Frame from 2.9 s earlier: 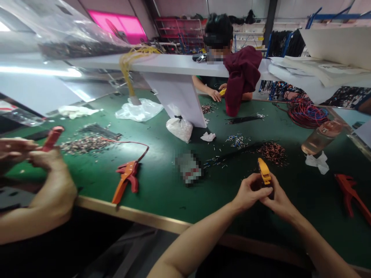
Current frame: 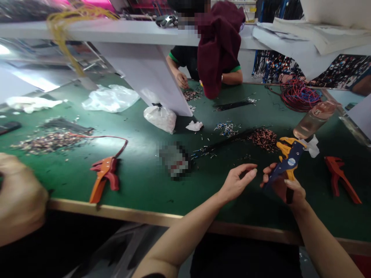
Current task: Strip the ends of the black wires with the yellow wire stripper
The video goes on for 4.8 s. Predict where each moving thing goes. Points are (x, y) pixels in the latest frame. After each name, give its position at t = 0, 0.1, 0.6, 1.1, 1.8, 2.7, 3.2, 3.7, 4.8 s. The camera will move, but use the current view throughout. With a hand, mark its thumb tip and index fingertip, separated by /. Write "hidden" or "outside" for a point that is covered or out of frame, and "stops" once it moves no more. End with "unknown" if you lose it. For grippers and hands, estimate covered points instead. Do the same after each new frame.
yellow and navy wire stripper: (290, 159) (284, 162) (280, 164) (277, 167) (259, 171) (258, 173) (258, 174) (259, 175) (273, 165)
thin black wire: hidden hidden (245, 168) (240, 163) (225, 156) (228, 159) (228, 160) (225, 157) (237, 165)
left hand: (257, 171)/(258, 169) (252, 164)/(255, 164) (252, 163)/(252, 168) (250, 162)/(247, 165) (234, 155)/(230, 157) (237, 157)/(234, 159) (238, 158)/(235, 161) (239, 160)/(235, 163) (249, 168)/(245, 169)
right hand: (284, 181)/(272, 167) (280, 184)/(268, 169) (276, 188)/(263, 174) (274, 190)/(259, 175) (257, 196)/(247, 183) (253, 195)/(246, 186) (253, 193)/(248, 190) (252, 190)/(252, 194) (266, 184)/(257, 174)

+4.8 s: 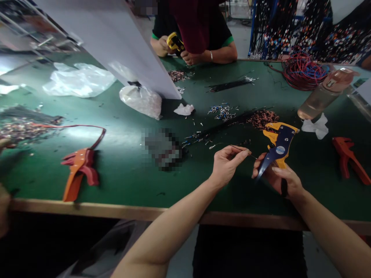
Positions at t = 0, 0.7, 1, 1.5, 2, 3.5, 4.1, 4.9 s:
yellow and navy wire stripper: (280, 147) (268, 148) (267, 150) (263, 153) (265, 154) (262, 156) (262, 157) (266, 153)
thin black wire: (237, 149) (225, 139) (231, 145) (234, 151) (236, 154) (227, 143) (227, 143) (223, 140)
left hand: (251, 152)/(247, 154) (236, 138)/(230, 143) (244, 145)/(241, 148) (252, 152)/(250, 154) (254, 155)/(252, 157) (239, 141)/(236, 143) (242, 142)/(239, 144) (236, 138)/(233, 141)
right hand: (272, 169)/(261, 159) (262, 165)/(253, 154) (258, 167)/(251, 162) (253, 171)/(251, 167) (254, 169)/(257, 173) (261, 177)/(249, 173) (257, 174)/(251, 176) (261, 171)/(254, 171)

